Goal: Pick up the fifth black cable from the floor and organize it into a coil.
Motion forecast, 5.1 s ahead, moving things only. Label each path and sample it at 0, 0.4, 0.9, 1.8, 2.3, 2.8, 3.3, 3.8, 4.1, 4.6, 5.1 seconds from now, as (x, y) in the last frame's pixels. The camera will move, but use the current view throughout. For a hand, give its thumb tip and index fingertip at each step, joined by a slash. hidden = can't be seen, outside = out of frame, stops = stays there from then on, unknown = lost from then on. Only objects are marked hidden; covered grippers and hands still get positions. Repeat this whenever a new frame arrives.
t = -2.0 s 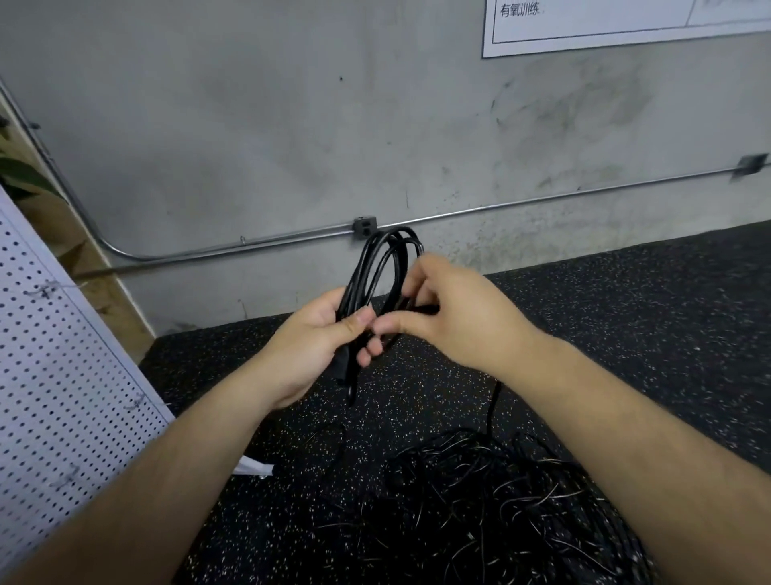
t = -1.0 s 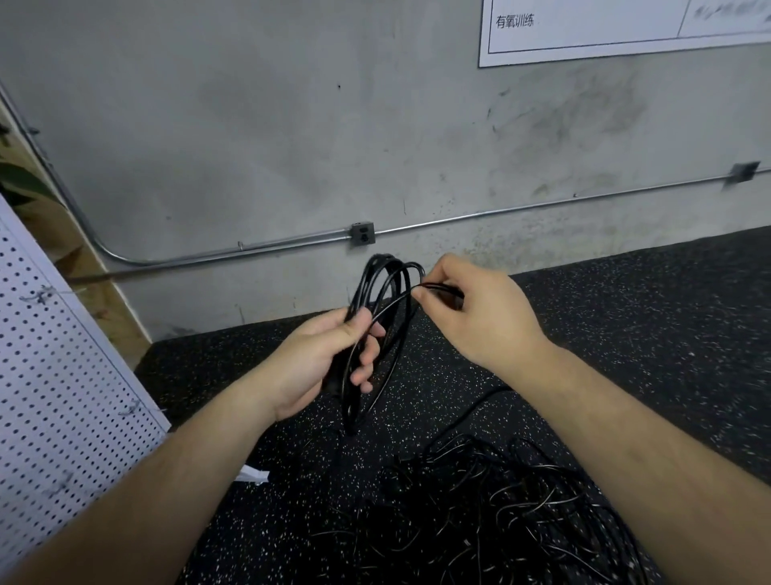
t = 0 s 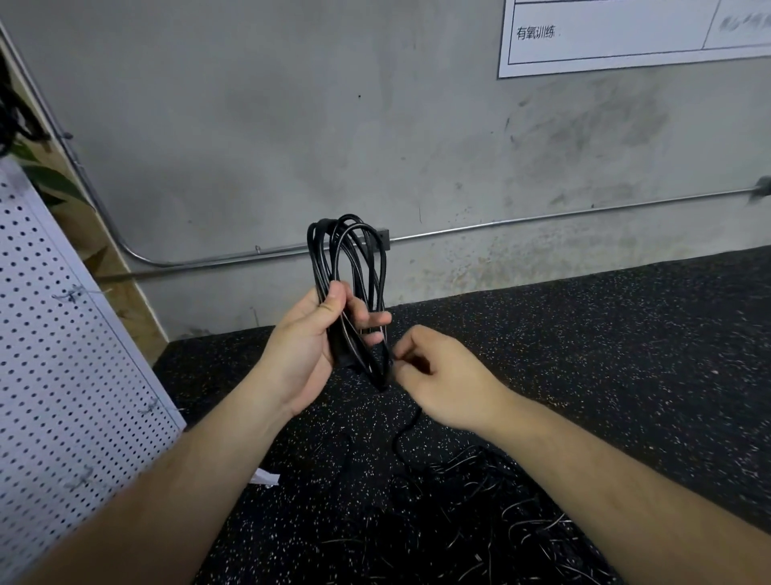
long black power cable: (353, 296) (344, 283) (341, 280) (324, 280) (363, 324) (406, 344) (418, 363) (418, 363) (422, 359) (424, 353) (383, 309)
left hand: (344, 286)/(358, 296) (338, 274)/(354, 286) (347, 284)/(359, 289) (305, 254)/(318, 268) (363, 306)/(367, 319) (401, 336)/(406, 352) (406, 321)/(406, 342) (406, 329)/(408, 278) (405, 324)/(406, 271) (408, 338)/(426, 325) (363, 311)/(375, 307)
right hand: (395, 365)/(393, 363) (391, 377)/(372, 358) (403, 392)/(372, 382) (454, 341)/(452, 368) (449, 286)/(452, 299) (436, 291)/(440, 289) (459, 268)/(421, 296) (443, 270)/(427, 292) (441, 264)/(422, 305) (450, 269)/(430, 300) (434, 310)/(407, 339)

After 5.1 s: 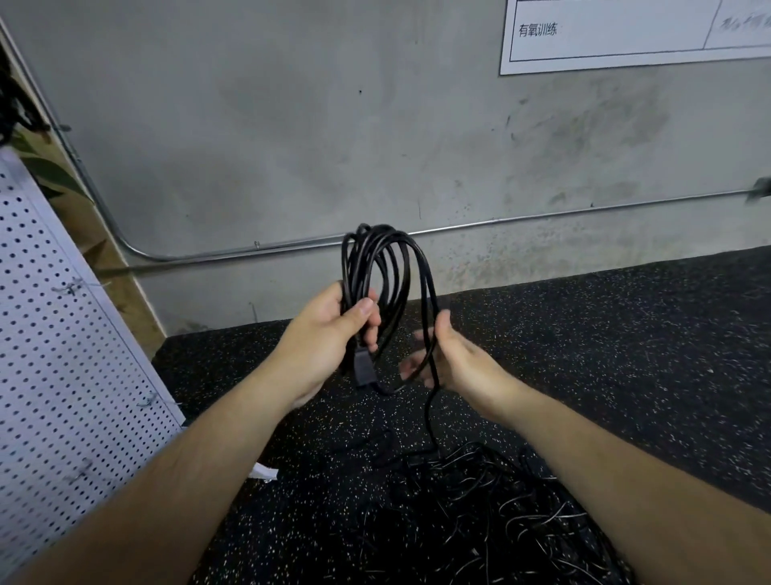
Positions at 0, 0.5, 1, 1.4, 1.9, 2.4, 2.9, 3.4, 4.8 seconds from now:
long black power cable: (385, 304) (341, 284) (323, 273) (382, 295) (408, 348) (352, 280) (363, 305) (403, 338) (328, 297)
left hand: (366, 305)/(378, 302) (317, 274)/(329, 270) (311, 274)/(320, 270) (376, 307)/(384, 308) (410, 340)/(423, 343) (324, 266)/(335, 256) (330, 278)/(353, 276) (377, 285)/(395, 304) (311, 273)/(309, 287)
right hand: (437, 305)/(409, 334) (413, 399)/(415, 406) (422, 414)/(402, 396) (383, 364)/(423, 350) (416, 329)/(443, 313) (421, 386)/(420, 407) (425, 327)/(414, 311) (457, 273)/(410, 309) (361, 362)/(362, 345)

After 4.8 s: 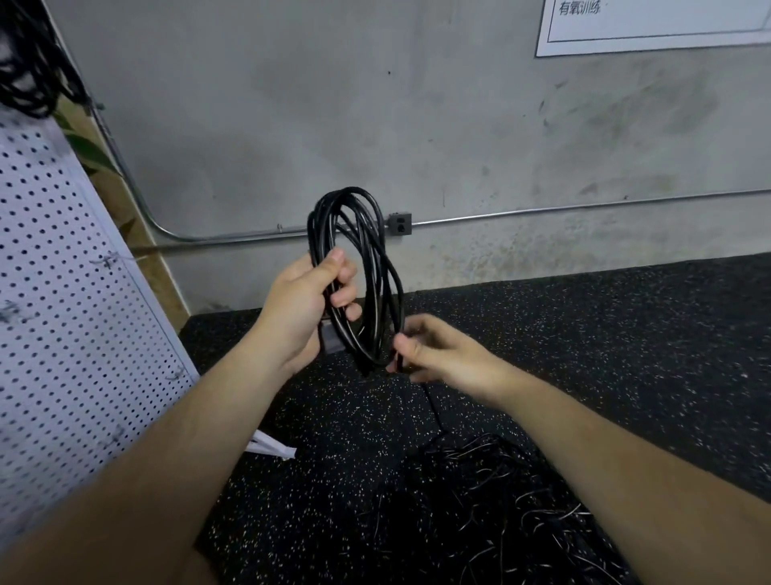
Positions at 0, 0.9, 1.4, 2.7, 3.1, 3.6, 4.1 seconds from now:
long black power cable: (361, 277) (373, 284) (414, 339) (416, 324) (444, 349) (438, 346) (448, 348)
left hand: (346, 252)/(344, 266) (384, 284)/(380, 276) (434, 317)/(440, 321) (406, 280)/(420, 310) (439, 292)/(448, 322) (423, 299)/(408, 305) (435, 309)/(445, 325)
right hand: (393, 344)/(392, 328) (394, 371)/(413, 362) (424, 332)/(435, 325) (467, 265)/(462, 242) (444, 309)/(443, 258) (445, 296)/(453, 301) (461, 294)/(460, 290)

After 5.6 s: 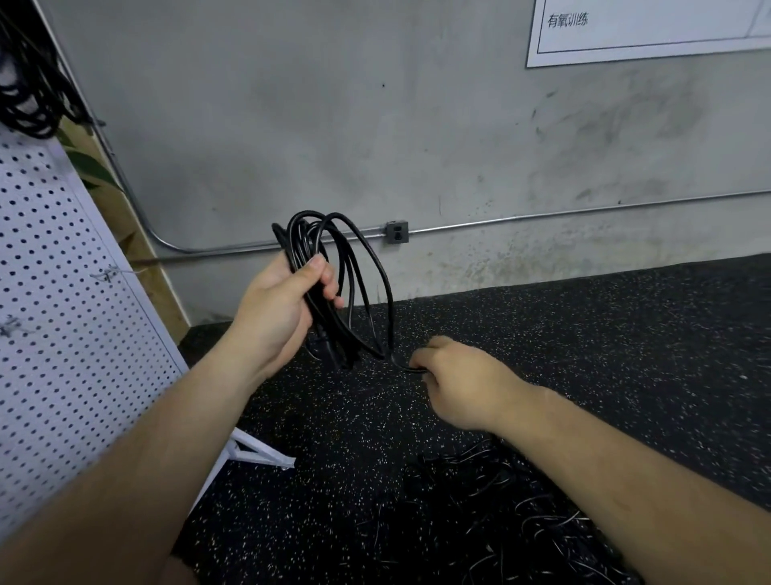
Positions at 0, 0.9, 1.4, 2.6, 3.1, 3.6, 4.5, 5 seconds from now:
long black power cable: (337, 287) (396, 331) (353, 313) (401, 361) (396, 362) (401, 352) (402, 322) (380, 293)
left hand: (323, 262)/(324, 262) (403, 315)/(406, 314) (355, 294)/(359, 287) (397, 306)/(394, 303) (393, 304)/(383, 269) (391, 282)/(395, 260) (400, 280)/(391, 253) (365, 272)/(372, 274)
right hand: (428, 373)/(406, 364) (395, 324)/(441, 312) (473, 306)/(461, 307) (402, 321)/(406, 288) (409, 314)/(410, 261) (409, 282)/(408, 249) (430, 268)/(404, 277) (424, 286)/(386, 292)

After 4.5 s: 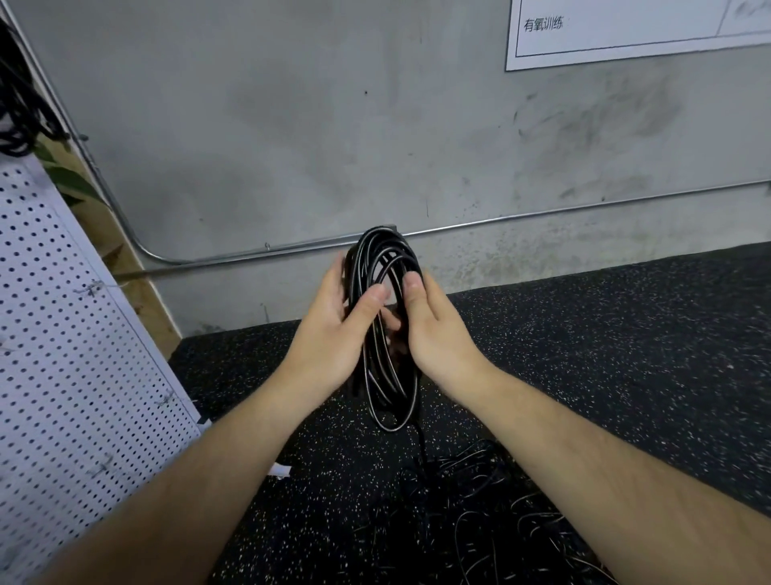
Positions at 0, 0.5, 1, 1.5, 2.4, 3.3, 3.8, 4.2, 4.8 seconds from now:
long black power cable: (384, 326) (360, 298) (291, 282) (321, 298) (371, 329) (338, 297) (349, 302) (351, 309) (309, 290)
left hand: (380, 285)/(371, 258) (345, 278)/(351, 280) (281, 268)/(285, 268) (324, 283)/(324, 278) (383, 322)/(385, 315) (340, 290)/(337, 283) (347, 305)/(351, 279) (342, 282)/(348, 278) (303, 265)/(306, 267)
right hand: (410, 272)/(385, 281) (403, 290)/(368, 297) (394, 400)/(386, 414) (394, 385)/(383, 390) (399, 322)/(429, 313) (417, 289)/(416, 296) (427, 305)/(412, 297) (416, 311)/(415, 313) (424, 380)/(426, 381)

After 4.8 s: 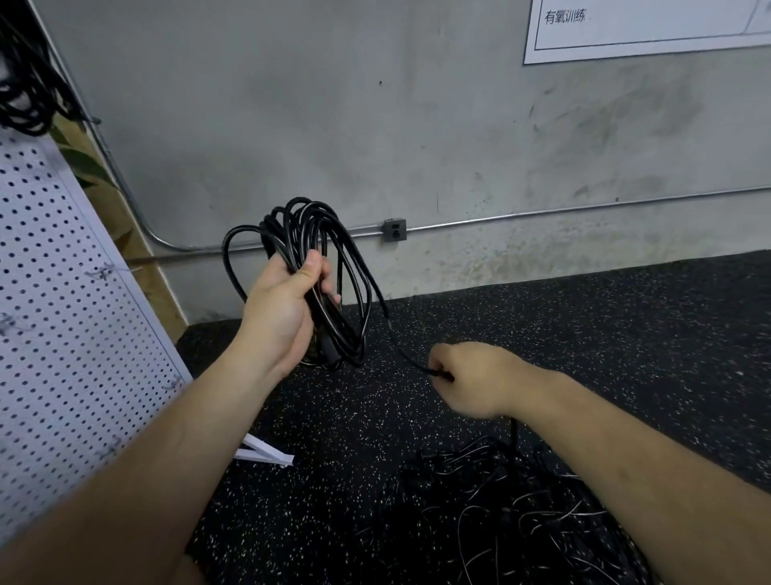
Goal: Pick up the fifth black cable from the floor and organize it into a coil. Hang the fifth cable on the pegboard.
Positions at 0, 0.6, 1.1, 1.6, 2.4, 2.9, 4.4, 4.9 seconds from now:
long black power cable: (323, 280) (394, 331) (367, 314) (392, 364) (374, 346) (340, 334) (52, 331) (40, 358)
left hand: (317, 254)/(321, 256) (408, 311)/(414, 306) (356, 272)/(363, 276) (391, 301)/(404, 323) (364, 271)/(369, 306) (336, 279)/(329, 289) outside (3, 369)/outside
right hand: (435, 374)/(437, 376) (388, 339)/(430, 321) (451, 310)/(433, 323) (401, 353)/(416, 253) (389, 311)/(385, 302) (379, 255)/(345, 307) (50, 281)/(27, 273) (52, 335)/(54, 310)

